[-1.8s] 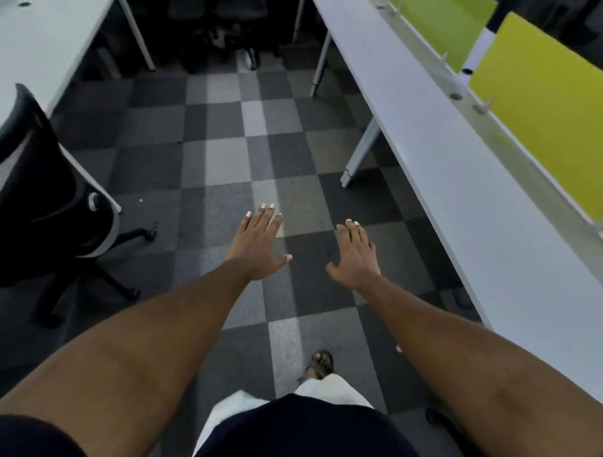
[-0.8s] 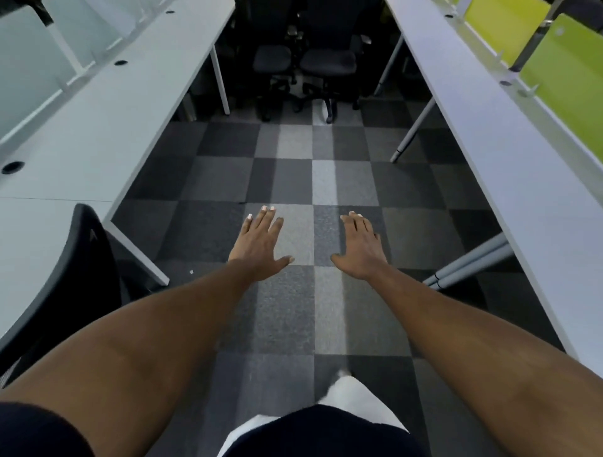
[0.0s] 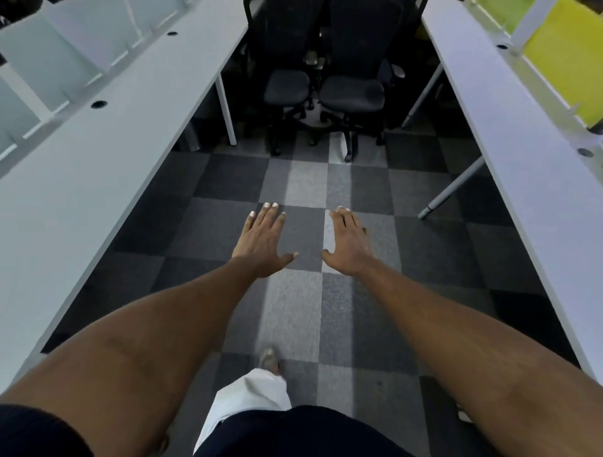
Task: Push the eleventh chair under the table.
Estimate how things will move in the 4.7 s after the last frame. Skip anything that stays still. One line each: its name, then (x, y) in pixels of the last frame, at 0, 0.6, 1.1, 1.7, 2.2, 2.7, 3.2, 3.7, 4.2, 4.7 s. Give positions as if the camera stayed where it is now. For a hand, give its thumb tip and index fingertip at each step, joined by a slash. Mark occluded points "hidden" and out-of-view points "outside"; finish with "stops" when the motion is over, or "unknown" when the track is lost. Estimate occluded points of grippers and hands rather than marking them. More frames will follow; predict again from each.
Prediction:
black mesh-back office chair: (286, 75) (286, 75) (286, 75) (286, 75) (286, 75) (286, 75) (286, 75) (286, 75) (289, 82) (300, 81)
left hand: (298, 250)/(282, 208) (294, 127)/(285, 101) (309, 79)/(300, 60) (304, 42)/(295, 28) (295, 13)/(288, 1) (298, 3)/outside (294, 6)/outside (295, 12)/(286, 7) (299, 13)/(290, 8) (305, 16)/(296, 11)
right hand: (322, 253)/(334, 213) (314, 138)/(326, 113) (322, 87)/(328, 68) (313, 47)/(316, 33) (303, 21)/(307, 10) (304, 8)/outside (306, 1)/outside (311, 3)/(310, 1) (317, 11)/(319, 9) (313, 18)/(320, 24)

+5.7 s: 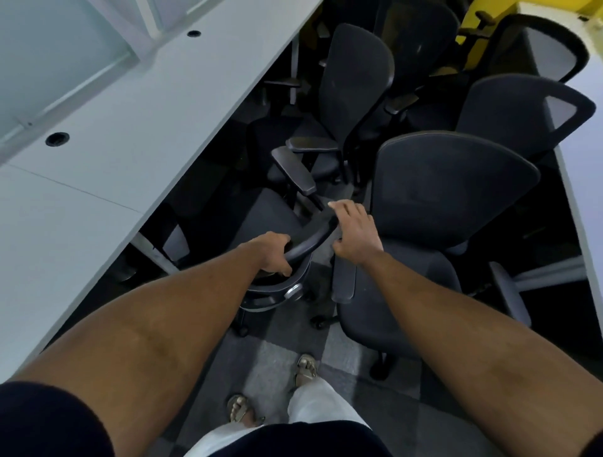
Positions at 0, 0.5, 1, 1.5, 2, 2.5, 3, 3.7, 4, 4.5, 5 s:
black mesh-back office chair: (273, 231) (261, 243) (260, 289) (256, 355) (258, 456) outside outside outside outside outside outside
left hand: (289, 277)/(286, 247) (273, 298)/(275, 259) (250, 392)/(259, 333) outside/(274, 448) outside outside outside unknown
right hand: (336, 244)/(329, 209) (324, 256)/(315, 252) (321, 343)/(314, 338) (341, 452)/(337, 450) outside outside outside outside outside outside unknown

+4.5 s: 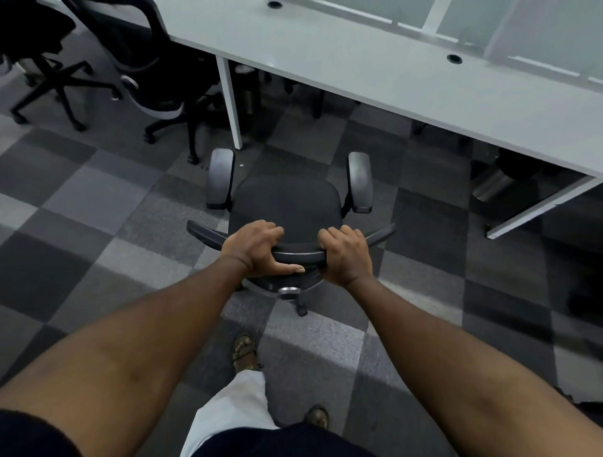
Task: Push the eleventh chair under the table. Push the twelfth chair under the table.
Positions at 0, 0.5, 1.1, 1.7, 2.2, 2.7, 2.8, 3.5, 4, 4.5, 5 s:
black mesh-back office chair: (290, 228) (283, 180) (286, 145) (286, 124) (276, 111) (272, 108) (272, 107) (263, 101) (263, 101) (263, 101) hidden
left hand: (303, 267)/(273, 247) (280, 184)/(258, 170) (278, 122)/(258, 110) (277, 78)/(260, 70) (257, 55)/(248, 48) (252, 54)/(245, 45) (252, 55)/(247, 44) (301, 75)/(310, 58) (379, 123)/(395, 104) (478, 198)/(497, 178) (598, 237)/outside
right hand: (327, 253)/(327, 249) (304, 186)/(306, 176) (296, 131)/(301, 121) (294, 92)/(299, 84) (276, 75)/(280, 63) (267, 71)/(274, 59) (265, 73)/(273, 58) (316, 103)/(337, 79) (385, 159)/(418, 140) (486, 237)/(537, 228) (596, 271)/outside

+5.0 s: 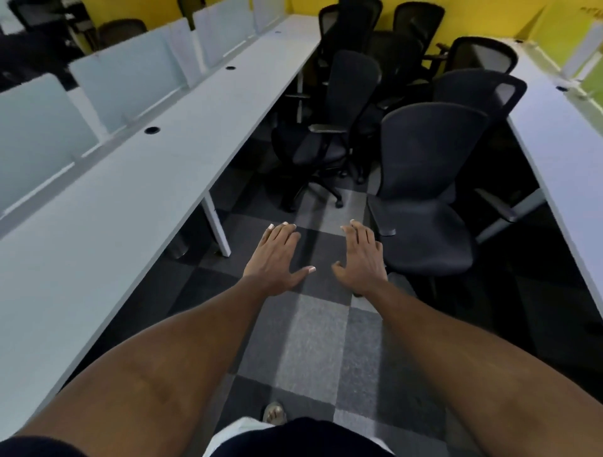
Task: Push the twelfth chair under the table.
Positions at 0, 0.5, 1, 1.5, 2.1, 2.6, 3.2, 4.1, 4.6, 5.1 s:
black mesh-back office chair: (421, 203) (421, 203) (421, 203) (421, 203) (413, 209) (403, 209) (398, 217) (409, 225) (408, 244) (387, 291)
left hand: (314, 265)/(297, 234) (359, 192)/(349, 167) (400, 144)/(389, 128) (408, 116)/(403, 104) (405, 107)/(400, 111) (387, 118)/(380, 120) (380, 145)/(372, 142) (390, 165)/(383, 164) (366, 198)/(377, 183) (324, 243)/(339, 230)
right hand: (337, 266)/(345, 231) (376, 203)/(386, 177) (416, 156)/(425, 137) (418, 131)/(428, 117) (413, 127)/(424, 116) (406, 140)/(416, 128) (387, 154)/(391, 159) (399, 191)/(402, 188) (400, 218)/(400, 212) (347, 275)/(353, 268)

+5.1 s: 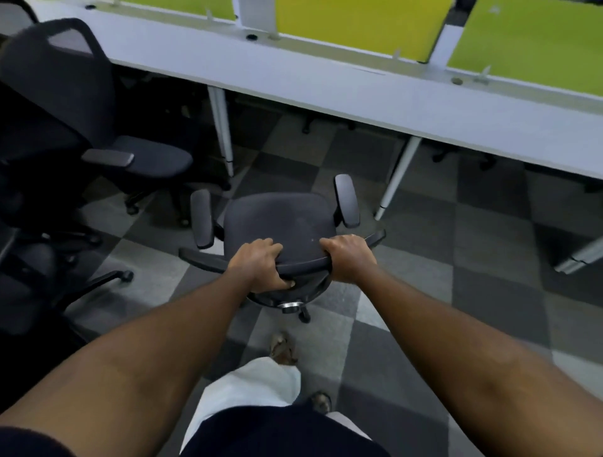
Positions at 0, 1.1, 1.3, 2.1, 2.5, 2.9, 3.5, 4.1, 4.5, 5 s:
black mesh-back office chair: (285, 245) (385, 329) (402, 342) (549, 368) outside outside outside outside outside outside
left hand: (298, 287)/(278, 267) (348, 372)/(353, 338) (358, 374)/(365, 341) (509, 386)/(517, 353) outside/(597, 334) outside outside outside outside outside
right hand: (337, 268)/(334, 260) (398, 410)/(403, 400) (403, 425)/(409, 414) (554, 448)/(566, 434) outside outside outside outside outside outside

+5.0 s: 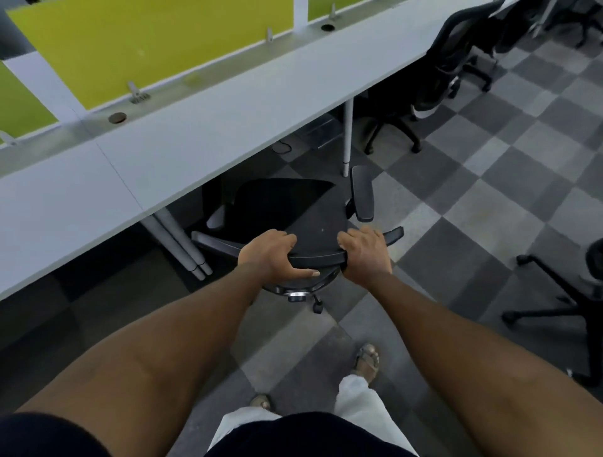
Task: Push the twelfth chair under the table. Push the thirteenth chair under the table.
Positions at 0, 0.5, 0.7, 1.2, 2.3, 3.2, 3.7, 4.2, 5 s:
black mesh-back office chair: (294, 231) (334, 175) (333, 154) (332, 118) (340, 93) (347, 100) (347, 100) hidden hidden
left hand: (321, 270)/(289, 255) (362, 198)/(329, 196) (362, 174)/(330, 174) (352, 123)/(325, 127) (341, 100)/(307, 107) (296, 162)/(256, 155) (225, 303)/(166, 335) (65, 453)/outside outside
right hand: (349, 256)/(348, 249) (375, 189)/(372, 183) (370, 168)/(369, 162) (358, 120)/(354, 114) (345, 103)/(340, 90) (308, 160)/(276, 132) (231, 267)/(180, 251) (85, 385)/outside outside

